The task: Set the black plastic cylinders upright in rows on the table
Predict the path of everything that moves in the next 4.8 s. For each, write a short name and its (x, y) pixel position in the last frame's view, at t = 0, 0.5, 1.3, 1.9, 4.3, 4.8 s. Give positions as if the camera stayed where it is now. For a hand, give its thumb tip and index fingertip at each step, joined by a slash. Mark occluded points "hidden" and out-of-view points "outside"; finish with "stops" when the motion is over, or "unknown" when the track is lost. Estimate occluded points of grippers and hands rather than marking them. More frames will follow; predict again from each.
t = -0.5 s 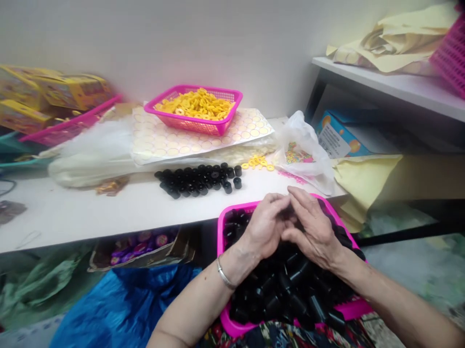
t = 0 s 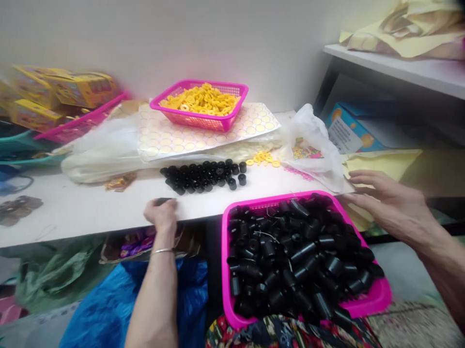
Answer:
black plastic cylinder: (163, 202) (167, 189) stops
black plastic cylinder: hidden hidden hidden (302, 222) (279, 202) (254, 205)
right hand: (348, 194)/(346, 187) (314, 207)/(308, 208) (316, 238)/(303, 229) (326, 226)/(315, 212) unknown

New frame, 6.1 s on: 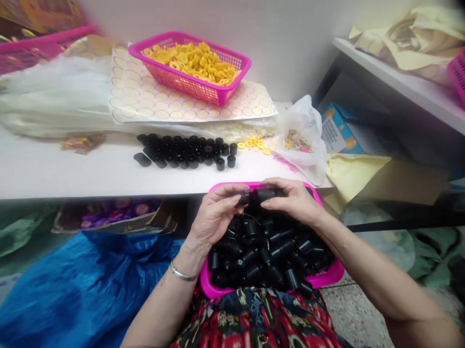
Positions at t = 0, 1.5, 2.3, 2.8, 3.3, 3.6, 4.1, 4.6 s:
black plastic cylinder: (243, 199) (253, 199) hidden hidden (178, 169) stops
black plastic cylinder: (264, 195) (275, 206) (260, 197) hidden hidden hidden hidden hidden
left hand: (242, 200)/(242, 192) (250, 194)/(250, 185) (245, 196)/(250, 190) (181, 166)/(175, 171) (249, 199)/(252, 190) (259, 194)/(257, 185) (264, 196)/(261, 185) (254, 194)/(253, 182)
right hand: (263, 205)/(259, 190) (266, 215)/(254, 195) (253, 202)/(256, 194) (279, 196)/(270, 192) (263, 204)/(252, 201) (269, 189)/(263, 180) (277, 187)/(280, 172) (271, 197)/(273, 180)

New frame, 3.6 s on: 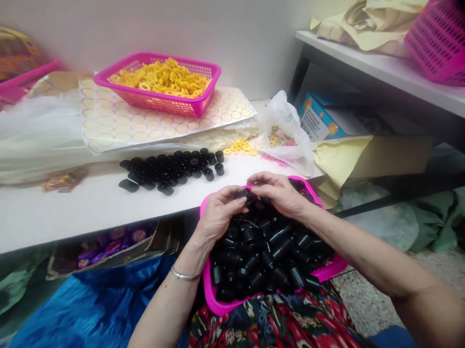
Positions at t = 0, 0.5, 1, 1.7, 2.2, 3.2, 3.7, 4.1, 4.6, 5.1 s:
black plastic cylinder: (243, 195) (247, 194) (245, 196) (205, 211) (243, 207) (223, 205) (160, 198) (151, 194) stops
left hand: (248, 200)/(246, 191) (252, 201)/(248, 190) (241, 202)/(240, 189) (212, 196)/(210, 197) (251, 215)/(250, 197) (233, 210)/(232, 193) (174, 200)/(166, 195) (162, 195)/(158, 198) (209, 213)/(217, 201) (211, 207)/(221, 205)
right hand: (256, 193)/(250, 184) (263, 190)/(263, 174) (260, 200)/(260, 182) unknown

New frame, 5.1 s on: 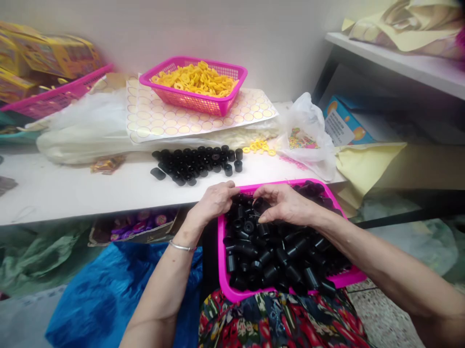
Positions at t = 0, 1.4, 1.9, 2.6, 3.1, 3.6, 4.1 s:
black plastic cylinder: hidden (248, 190) (244, 200) (165, 180) stops
black plastic cylinder: hidden hidden hidden hidden (203, 197) (238, 200) (233, 198)
black plastic cylinder: hidden hidden hidden hidden hidden (249, 201) (251, 184)
left hand: (229, 198)/(238, 197) (255, 198)/(246, 185) (257, 204)/(251, 189) (165, 174)/(159, 181) (196, 176)/(203, 190) (234, 180)/(238, 188) (230, 178)/(233, 188)
right hand: (260, 221)/(254, 201) (259, 214)/(251, 196) (251, 214)/(251, 187) (248, 199)/(239, 197) (246, 204)/(241, 197) (241, 211)/(238, 206) (246, 191)/(245, 184)

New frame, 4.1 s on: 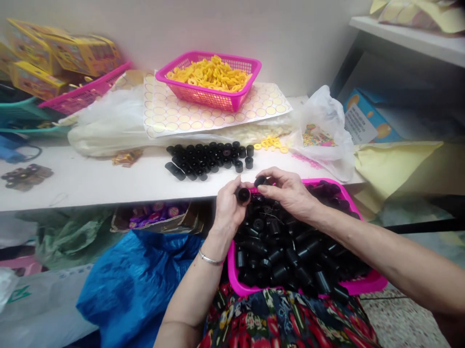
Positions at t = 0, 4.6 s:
left hand: (240, 175)/(243, 185) (268, 203)/(264, 188)

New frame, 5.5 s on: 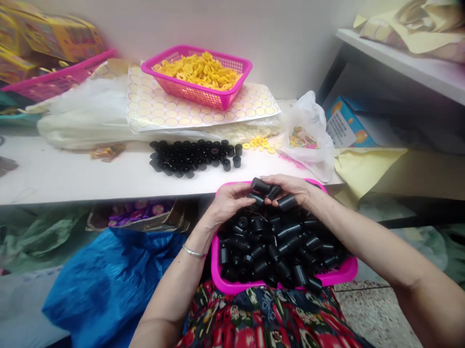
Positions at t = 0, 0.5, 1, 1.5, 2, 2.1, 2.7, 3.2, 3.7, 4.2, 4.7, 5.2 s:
black plastic cylinder: hidden hidden hidden (229, 216) (226, 203) (228, 204) (227, 193) (215, 173) stops
black plastic cylinder: hidden hidden hidden hidden hidden hidden hidden hidden (254, 204) (259, 195) (290, 189) (265, 203)
left hand: (256, 202)/(256, 187) (235, 197)/(229, 185) (240, 215)/(240, 200) (233, 221)/(237, 212) (229, 207)/(228, 195) (231, 208)/(229, 195) (229, 196)/(225, 183) (219, 180)/(216, 176) (240, 211)/(247, 200) (255, 207)/(251, 191) (245, 211)/(235, 210) (257, 216)/(259, 204)
right hand: (260, 181)/(257, 185) (254, 205)/(256, 200) (250, 212)/(242, 199) (257, 214)/(252, 196) (251, 218)/(240, 203) (251, 216)/(240, 204) (240, 209)/(235, 194) (245, 228)/(248, 225) (263, 203)/(255, 198) (265, 195)/(259, 186) (287, 196)/(290, 185) (270, 210)/(264, 203)

